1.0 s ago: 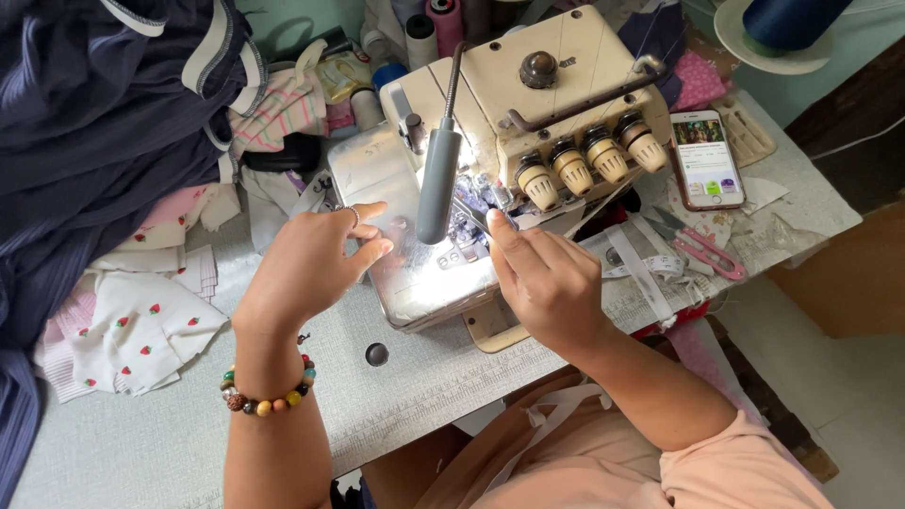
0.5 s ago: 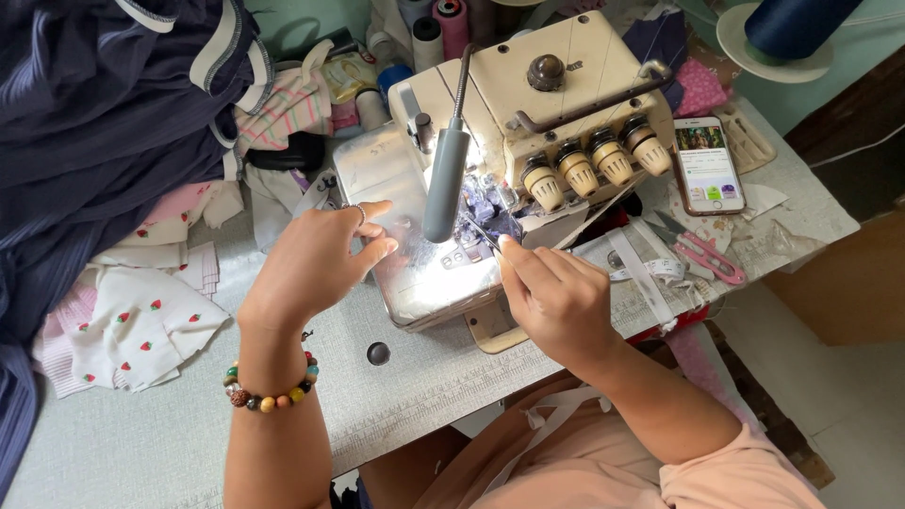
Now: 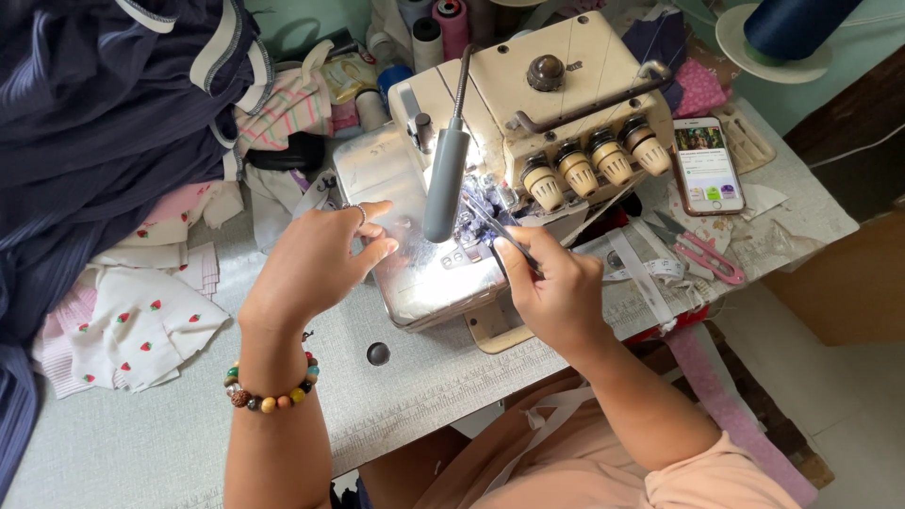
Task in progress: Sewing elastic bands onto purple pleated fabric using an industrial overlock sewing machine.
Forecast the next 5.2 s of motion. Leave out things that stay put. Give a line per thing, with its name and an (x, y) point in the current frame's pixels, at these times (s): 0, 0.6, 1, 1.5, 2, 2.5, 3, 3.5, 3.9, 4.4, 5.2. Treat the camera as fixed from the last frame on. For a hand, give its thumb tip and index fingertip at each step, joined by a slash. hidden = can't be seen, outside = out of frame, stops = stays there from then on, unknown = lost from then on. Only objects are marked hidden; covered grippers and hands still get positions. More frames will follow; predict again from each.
dark metal tweezers: (502, 235) (494, 227) (492, 226) (510, 262) (524, 262) (706, 78) (710, 68) (713, 59) (716, 52) (524, 307) (695, 356)
left hand: (383, 245)/(376, 226) (385, 246)/(376, 230) (389, 248)/(378, 230) (436, 279)/(444, 265) (449, 260)/(461, 254) (489, 310)/(482, 308) (473, 309)/(466, 306) (471, 309)/(463, 304) (466, 313)/(460, 305) (507, 375)/(504, 362) (509, 327)/(509, 327)
right hand: (506, 241)/(505, 244) (497, 235)/(491, 239) (493, 229)/(488, 234) (522, 263)/(519, 276) (543, 273)/(535, 280) (668, 108)/(664, 104) (675, 116)/(662, 108) (671, 56)/(675, 60) (691, 60)/(701, 86) (482, 270)/(489, 246) (681, 321)/(660, 339)

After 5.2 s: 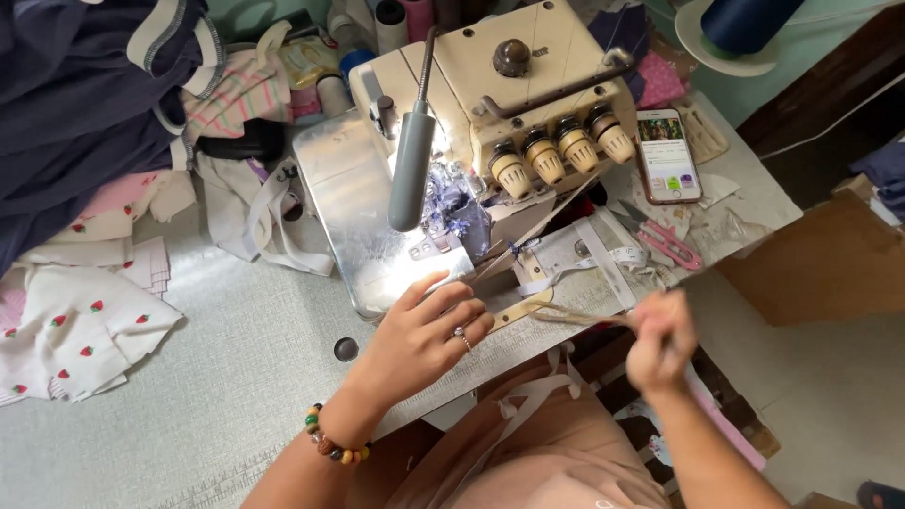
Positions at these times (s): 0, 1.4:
dark metal tweezers: (665, 342) (539, 332)
right hand: (651, 308)/(632, 326) (518, 316)/(519, 300)

